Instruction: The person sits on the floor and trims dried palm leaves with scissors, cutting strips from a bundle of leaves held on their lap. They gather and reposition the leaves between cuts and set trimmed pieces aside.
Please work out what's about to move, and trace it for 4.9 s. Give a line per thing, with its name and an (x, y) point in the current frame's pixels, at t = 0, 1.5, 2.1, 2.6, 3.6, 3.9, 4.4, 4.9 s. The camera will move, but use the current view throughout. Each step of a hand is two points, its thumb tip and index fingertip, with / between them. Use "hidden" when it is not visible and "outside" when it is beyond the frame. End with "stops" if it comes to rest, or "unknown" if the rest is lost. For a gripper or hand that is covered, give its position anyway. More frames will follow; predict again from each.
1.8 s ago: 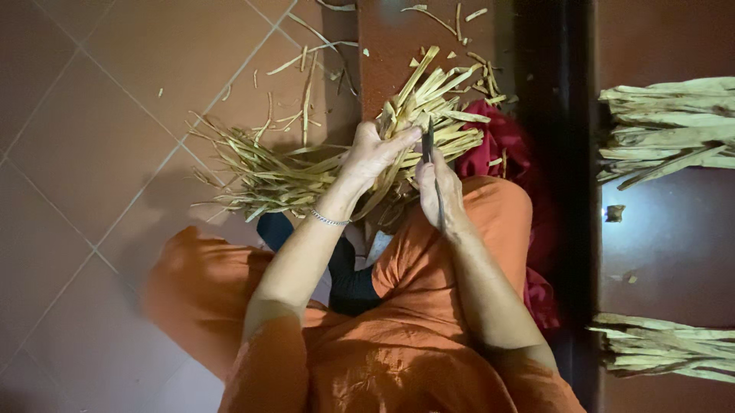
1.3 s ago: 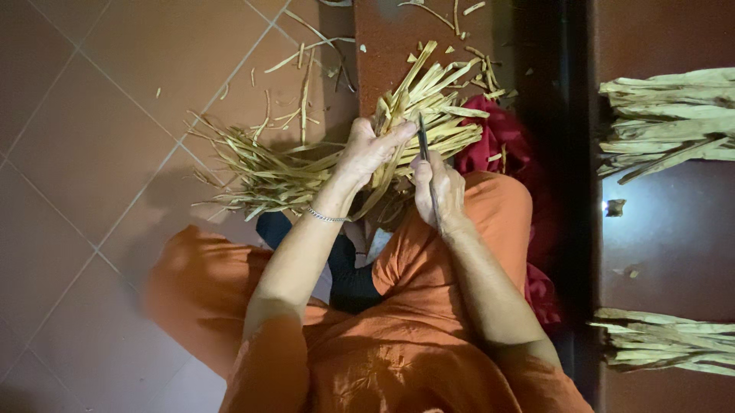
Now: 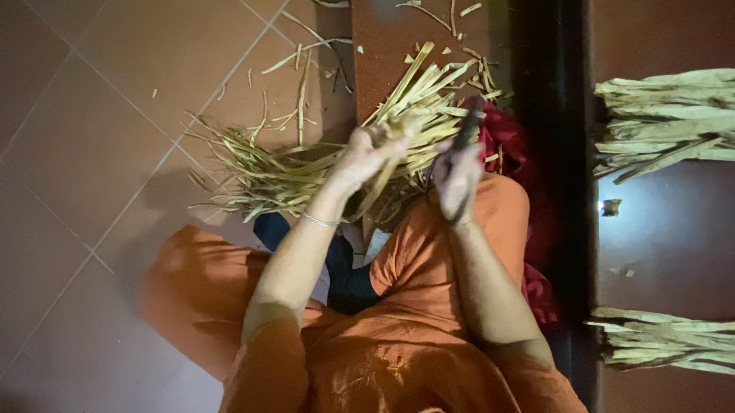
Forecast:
black metal scissors: (461, 143) (486, 135) (425, 149) (439, 149) (399, 155) (403, 153) (429, 138) (397, 129)
small bunch of dried palm leaf strips: (390, 132) (416, 114) (389, 123) (392, 131) (57, 174) (266, 164) (313, 155) (312, 141)
left hand: (406, 134)/(397, 135) (429, 124)/(420, 122) (414, 135)/(409, 131) (414, 138)/(413, 136) (17, 225)/(26, 183) (327, 127)/(318, 119) (358, 149)/(346, 142) (338, 147)/(327, 137)
right hand: (478, 145)/(444, 150) (496, 139)/(465, 133) (421, 161)/(419, 143) (444, 155)/(425, 158) (389, 161)/(409, 162) (391, 157)/(407, 159) (411, 141)/(415, 147) (368, 144)/(379, 123)

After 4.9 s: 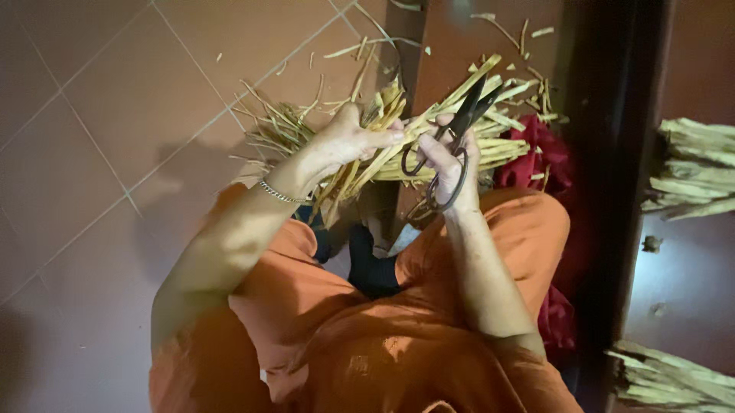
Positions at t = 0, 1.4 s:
black metal scissors: (457, 128) (397, 135)
small bunch of dried palm leaf strips: (373, 124) (352, 111)
left hand: (399, 134)/(387, 124) (379, 115)/(367, 120)
right hand: (427, 137)/(440, 120) (399, 141)/(386, 144)

